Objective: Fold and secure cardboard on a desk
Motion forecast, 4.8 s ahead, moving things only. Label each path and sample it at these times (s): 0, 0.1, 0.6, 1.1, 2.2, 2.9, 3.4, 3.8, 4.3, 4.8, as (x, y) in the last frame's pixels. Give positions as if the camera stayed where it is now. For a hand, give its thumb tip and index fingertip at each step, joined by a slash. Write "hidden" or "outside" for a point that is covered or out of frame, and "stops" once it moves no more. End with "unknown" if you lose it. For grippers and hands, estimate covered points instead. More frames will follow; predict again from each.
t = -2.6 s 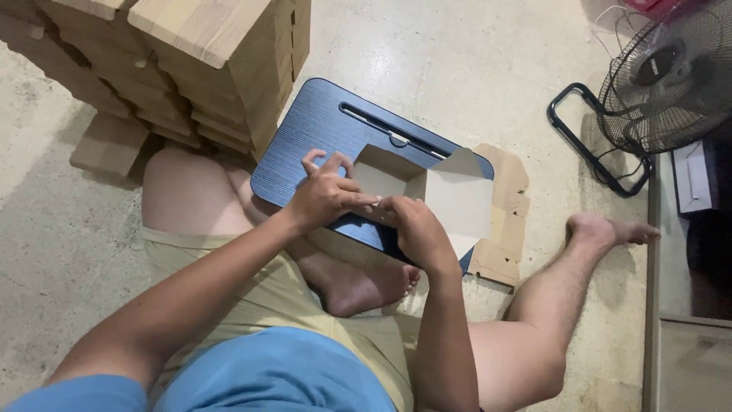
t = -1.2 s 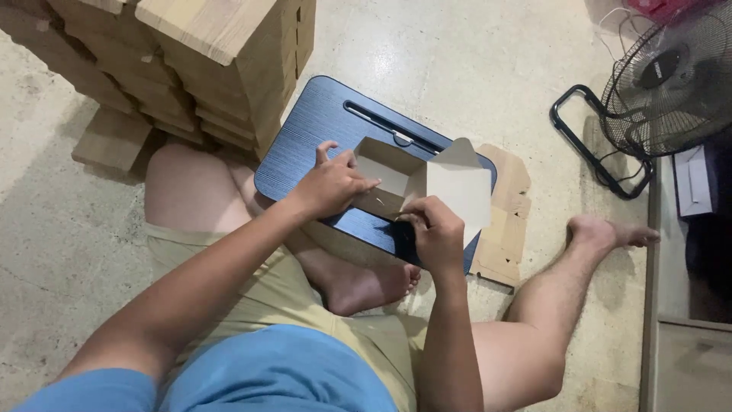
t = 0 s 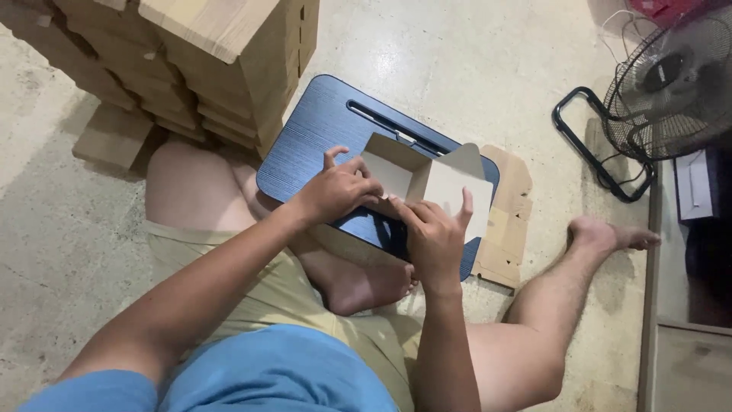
small brown cardboard box: (416, 187) (416, 188) (416, 186) (408, 190) (404, 230) (405, 237) (407, 241) (410, 244) (408, 241) (406, 239)
left hand: (378, 200)/(373, 193) (378, 200)/(371, 196) (396, 199)/(396, 177) (400, 241)/(412, 158) (372, 269)/(410, 203) (372, 271)/(420, 227) (372, 280)/(430, 240) (397, 292)/(420, 239) (387, 292)/(408, 230) (378, 281)/(409, 226)
right hand: (408, 211)/(392, 202) (404, 211)/(394, 211) (403, 210)/(404, 206) (422, 209)/(431, 205) (423, 226)/(447, 221) (416, 232)/(457, 235) (414, 236)/(456, 246) (415, 236)/(449, 254) (406, 236)/(447, 244) (419, 242)/(449, 230)

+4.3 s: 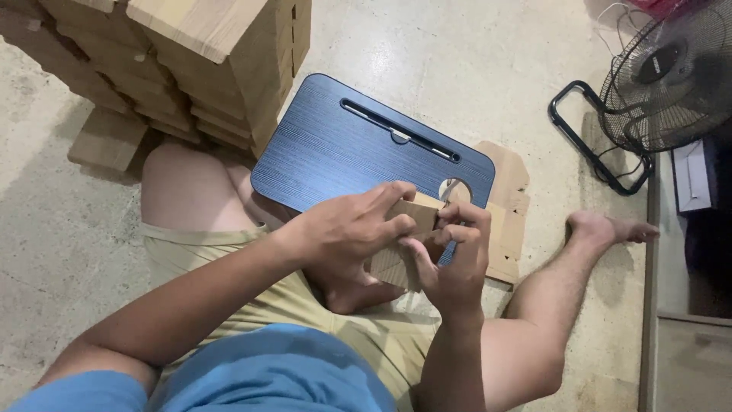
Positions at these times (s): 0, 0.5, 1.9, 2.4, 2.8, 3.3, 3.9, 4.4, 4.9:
small brown cardboard box: (404, 240) (402, 238) (404, 241) (399, 207) (390, 196) (385, 195) (380, 201) (381, 200) (387, 204)
left hand: (385, 291)/(404, 229) (375, 280)/(404, 225) (381, 288)/(427, 225) (375, 169)/(375, 155) (347, 132)/(368, 182) (385, 209)/(382, 145) (353, 241)/(380, 175) (352, 241)/(382, 176) (355, 250)/(384, 182)
right hand: (402, 235)/(443, 242) (414, 241)/(444, 228) (417, 231)/(438, 231) (414, 331)/(438, 209) (418, 218)/(428, 198) (423, 209)/(411, 184) (418, 213)/(396, 204) (418, 217)/(395, 208) (414, 214)/(401, 205)

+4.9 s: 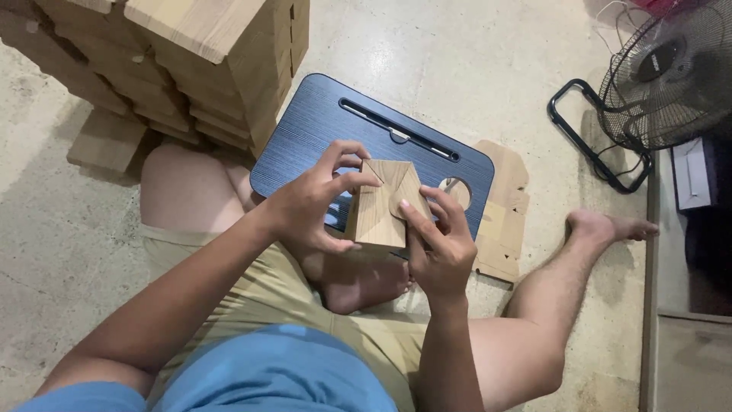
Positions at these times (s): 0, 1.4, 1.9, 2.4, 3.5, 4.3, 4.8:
small brown cardboard box: (385, 204) (390, 208) (394, 204) (388, 209) (308, 237) (40, 144) (74, 134)
left hand: (354, 250)/(382, 182) (359, 257)/(392, 187) (361, 165)/(376, 166) (359, 159)/(376, 183) (322, 285)/(324, 203) (87, 168)/outside (116, 159)/(37, 135)
right hand: (413, 214)/(399, 205) (419, 221)/(403, 207) (449, 284)/(442, 188) (409, 245)/(435, 178) (327, 267)/(310, 211) (305, 251)/(308, 182) (328, 250)/(342, 185)

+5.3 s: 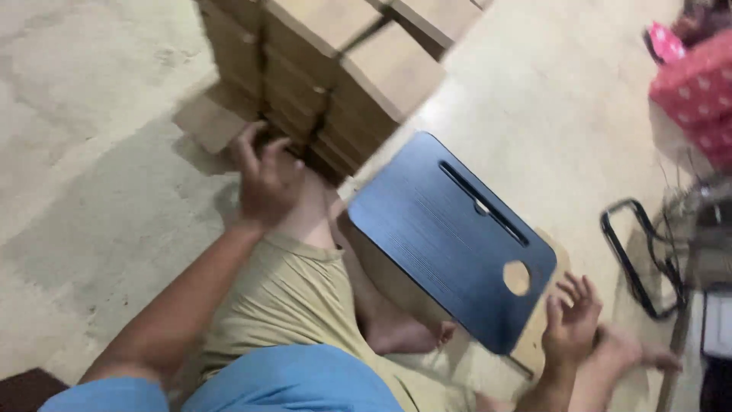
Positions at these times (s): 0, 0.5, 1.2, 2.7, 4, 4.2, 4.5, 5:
flat die-cut cardboard box blank: (538, 326) (538, 326) (542, 268) (542, 236) (485, 232) (484, 232) (491, 239) (476, 242)
left hand: (298, 156)/(285, 135) (427, 219)/(435, 210) (460, 241)/(462, 229) (430, 253)/(425, 226) (431, 236)/(444, 201) (431, 235)/(443, 200) (431, 238)/(443, 201) (427, 201)/(436, 179)
right hand: (556, 296)/(585, 279) (492, 257)/(529, 258) (496, 296)/(532, 307) (444, 271)/(448, 277) (443, 263)/(468, 237) (441, 263)/(467, 236) (477, 275)/(491, 240) (509, 286)/(509, 270)

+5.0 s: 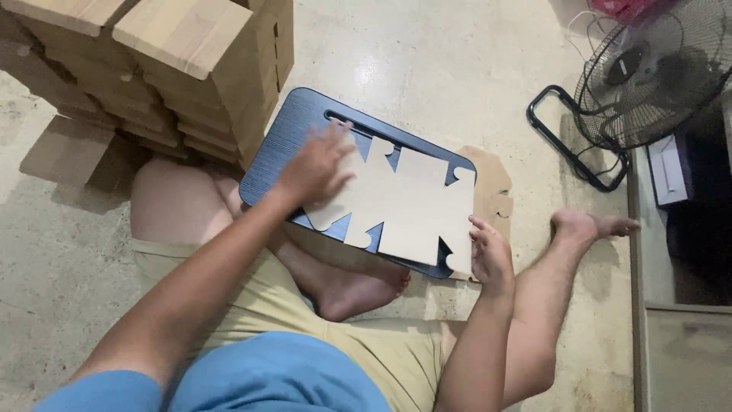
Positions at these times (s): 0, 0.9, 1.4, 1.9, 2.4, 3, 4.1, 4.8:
flat die-cut cardboard box blank: (391, 201) (396, 198) (396, 198) (369, 184) (357, 182) (387, 199) (392, 210) (393, 202)
left hand: (354, 173)/(357, 148) (304, 166)/(320, 149) (316, 195)/(318, 158) (311, 180)/(320, 157) (305, 178)/(318, 155) (377, 232)/(390, 209) (385, 219)/(375, 185) (361, 213)/(372, 171)
right hand: (474, 234)/(472, 219) (461, 236)/(477, 213) (466, 231)/(480, 209) (392, 226)/(387, 189) (364, 223)/(377, 195) (477, 202)/(437, 178) (444, 219)/(461, 190) (444, 219)/(460, 190)

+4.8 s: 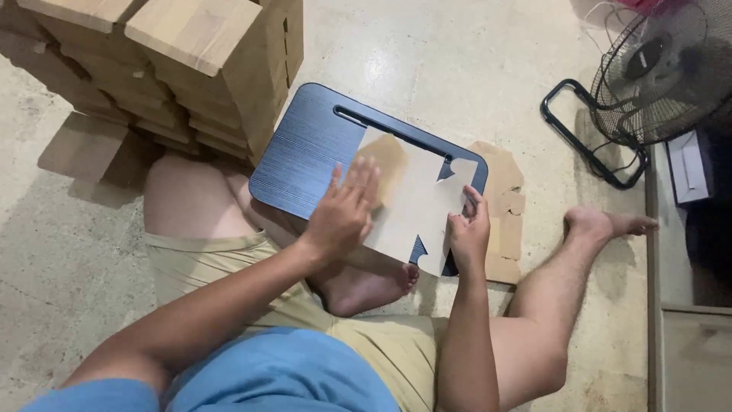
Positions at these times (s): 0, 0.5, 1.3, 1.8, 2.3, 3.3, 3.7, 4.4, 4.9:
flat die-cut cardboard box blank: (400, 200) (382, 198) (381, 195) (376, 204) (376, 202) (372, 192) stops
left hand: (367, 211)/(379, 169) (379, 216)/(392, 188) (386, 214)/(394, 182) (378, 223)/(390, 192) (379, 222)/(391, 190) (348, 193)/(354, 165) (351, 189)/(356, 163) stops
right hand: (452, 217)/(469, 189) (441, 235)/(457, 193) (431, 237)/(457, 199) (452, 207)/(473, 189) (456, 221)/(438, 201) (393, 239)/(382, 217) (383, 230)/(397, 195) (400, 186)/(417, 142) (382, 204)/(396, 189)

